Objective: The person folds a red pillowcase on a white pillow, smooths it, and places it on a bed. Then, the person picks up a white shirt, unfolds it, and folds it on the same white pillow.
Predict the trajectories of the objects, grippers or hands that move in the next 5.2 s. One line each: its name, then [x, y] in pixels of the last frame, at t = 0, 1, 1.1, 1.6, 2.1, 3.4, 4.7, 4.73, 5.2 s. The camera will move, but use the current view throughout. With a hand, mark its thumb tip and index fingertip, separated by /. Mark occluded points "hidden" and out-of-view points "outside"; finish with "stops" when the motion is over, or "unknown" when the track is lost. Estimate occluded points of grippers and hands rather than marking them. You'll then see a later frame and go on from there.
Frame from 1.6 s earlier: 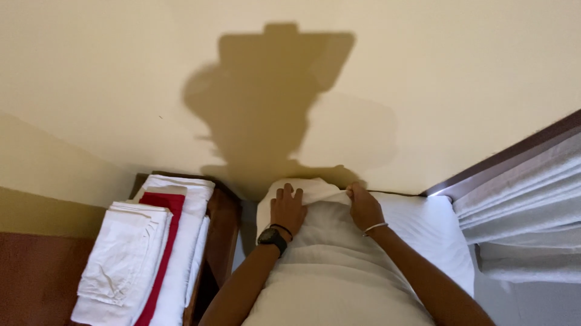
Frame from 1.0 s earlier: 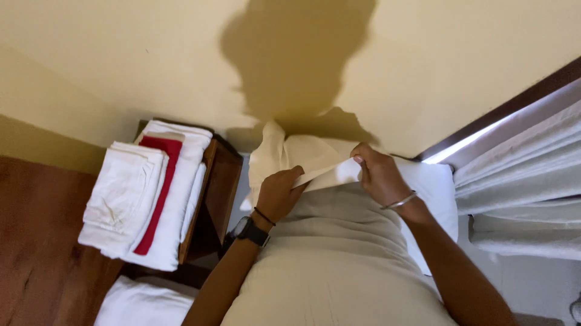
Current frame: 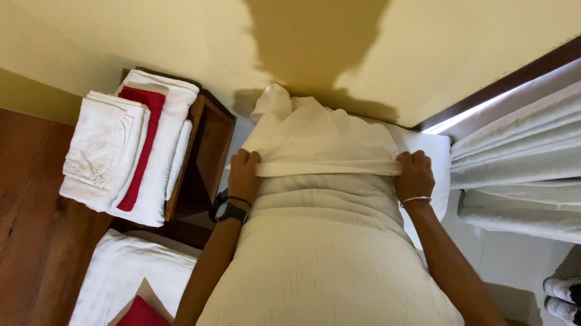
white pillowcase: [322, 140] [338, 119] [337, 129] [332, 144] [322, 172] [323, 174] [343, 151] [344, 153] [350, 149]
white pillow with dark piping: [331, 235] [338, 226] [337, 223] [330, 226] [318, 252] [329, 226] [322, 224] [322, 226] [329, 220]
left hand: [257, 166]/[259, 163] [240, 181]/[238, 172] [255, 180]/[255, 175] [284, 180]/[290, 170] [267, 228]/[276, 218] [300, 262]/[301, 262] [271, 151]/[272, 140] [272, 150]/[273, 141] [282, 151]/[282, 140]
right hand: [399, 168]/[401, 162] [441, 157]/[442, 157] [426, 154]/[429, 160] [394, 173]/[385, 159] [365, 233]/[358, 231] [370, 103]/[369, 108] [405, 190]/[405, 196] [403, 194]/[403, 199] [409, 169]/[413, 159]

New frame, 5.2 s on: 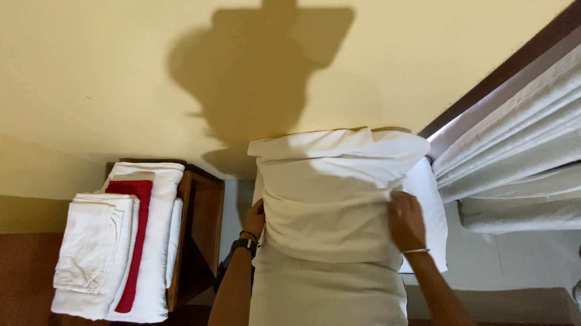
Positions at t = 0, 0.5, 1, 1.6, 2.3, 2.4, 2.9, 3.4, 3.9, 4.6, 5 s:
white pillowcase: [331, 195] [326, 190] [320, 186] [322, 186] [321, 186] [322, 186] [315, 177] [345, 158] [334, 149] [321, 158] [324, 159]
white pillow with dark piping: [329, 272] [325, 271] [317, 266] [329, 265] [329, 262] [333, 263] [335, 255] [360, 255] [357, 232] [327, 231] [335, 233]
left hand: [269, 209]/[267, 198] [272, 229]/[273, 229] [265, 236]/[265, 216] [295, 218]/[294, 209] [296, 232]/[295, 226] [307, 233]/[307, 222] [331, 215]/[333, 200] [342, 222]/[329, 209] [298, 265]/[291, 263] [268, 194]/[260, 178] [317, 191]/[319, 168]
right hand: [390, 205]/[391, 194] [333, 208]/[335, 200] [335, 227]/[335, 225] [361, 195]/[359, 193] [371, 201]/[370, 197] [376, 211]/[375, 208] [359, 214]/[365, 209] [371, 239]/[393, 203] [282, 201]/[290, 175] [346, 173]/[344, 160] [367, 179]/[359, 166]

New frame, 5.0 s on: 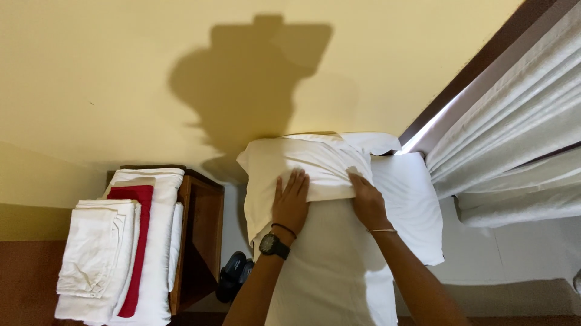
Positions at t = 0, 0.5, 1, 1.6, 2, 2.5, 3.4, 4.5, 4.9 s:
white pillowcase: [313, 168] [285, 186] [284, 204] [277, 190] [279, 189] [273, 190] [301, 193] [300, 190] [300, 201]
white pillow with dark piping: [327, 243] [309, 266] [316, 279] [311, 266] [323, 260] [300, 280] [328, 265] [332, 261] [334, 268]
left hand: [307, 200]/[308, 177] [266, 259]/[276, 230] [277, 282]/[276, 256] [288, 241]/[291, 214] [301, 240]/[304, 213] [262, 265]/[264, 241] [290, 253]/[300, 228] [254, 270]/[249, 247] [276, 290]/[272, 272]
right hand: [357, 186]/[349, 173] [318, 230]/[309, 214] [336, 244]/[323, 230] [313, 222]/[304, 205] [344, 196]/[339, 181] [320, 242]/[304, 224] [365, 238]/[358, 214] [281, 250]/[266, 243] [302, 266]/[287, 261]

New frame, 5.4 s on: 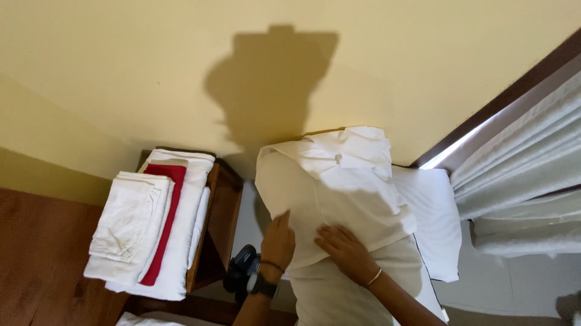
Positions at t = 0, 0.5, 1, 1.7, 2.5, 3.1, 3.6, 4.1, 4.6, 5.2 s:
white pillowcase: [331, 195] [334, 200] [326, 202] [331, 194] [328, 193] [330, 186] [338, 161] [348, 157] [313, 161] [309, 160]
white pillow with dark piping: [343, 272] [344, 273] [344, 268] [351, 267] [345, 266] [352, 260] [374, 254] [383, 250] [359, 261] [354, 266]
left hand: [289, 231]/[289, 211] [300, 157]/[300, 149] [269, 188]/[252, 179] [320, 258]/[329, 236] [296, 246]/[282, 227] [290, 242]/[281, 226] [337, 257]/[333, 248] [340, 264]/[333, 262] [317, 246]/[312, 215] [329, 243]/[310, 215]
right hand: [327, 251]/[317, 238] [365, 239]/[355, 219] [395, 226]/[394, 207] [386, 241]/[382, 225] [398, 230]/[399, 206] [397, 231]/[394, 223] [414, 221]/[405, 209] [384, 216]/[378, 201] [327, 219]/[329, 216] [341, 227]/[323, 212]

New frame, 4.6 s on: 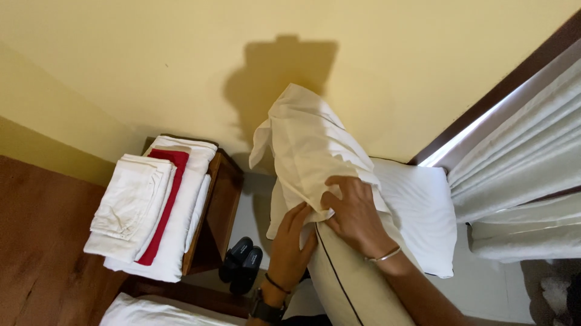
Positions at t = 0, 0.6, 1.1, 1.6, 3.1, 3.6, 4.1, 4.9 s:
white pillowcase: [316, 154] [312, 152] [315, 160] [311, 163] [318, 191] [308, 188] [301, 173] [320, 187]
white pillow with dark piping: [354, 254] [349, 257] [347, 260] [343, 258] [352, 259] [348, 254] [323, 250] [332, 264]
left hand: [315, 236]/[312, 206] [326, 233]/[309, 205] [312, 238]/[313, 219] [306, 242]/[310, 233] [295, 270]/[295, 261] [285, 250]/[281, 233] [257, 211]/[249, 193] [328, 234]/[332, 223]
right hand: [326, 212]/[328, 209] [339, 219]/[323, 203] [330, 237]/[329, 226] [333, 225]/[320, 213] [402, 247]/[395, 235] [399, 225]/[387, 209] [367, 215]/[353, 207] [361, 237]/[353, 222]

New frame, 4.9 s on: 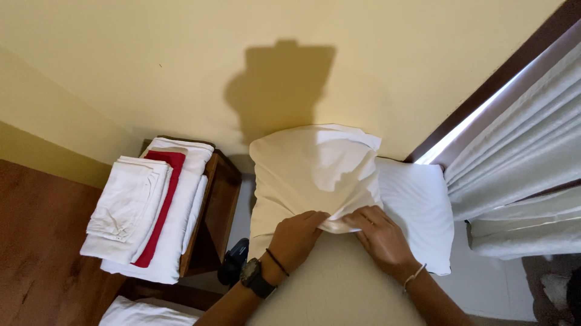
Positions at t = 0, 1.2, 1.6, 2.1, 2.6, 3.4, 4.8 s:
white pillowcase: [313, 181] [317, 191] [326, 189] [332, 186] [332, 190] [335, 188] [379, 178]
white pillow with dark piping: [327, 258] [313, 263] [311, 268] [300, 258] [309, 258] [314, 257] [333, 256]
left hand: [322, 228]/[326, 217] [291, 245]/[298, 225] [313, 255]/[319, 239] [335, 274]/[339, 249] [327, 265]/[334, 255] [320, 255]/[332, 231] [306, 227]/[323, 215]
right hand: [355, 230]/[347, 216] [379, 258]/[371, 254] [375, 271]/[372, 272] [351, 271]/[348, 263] [371, 249]/[378, 235] [369, 266]/[367, 258] [324, 237]/[322, 234]

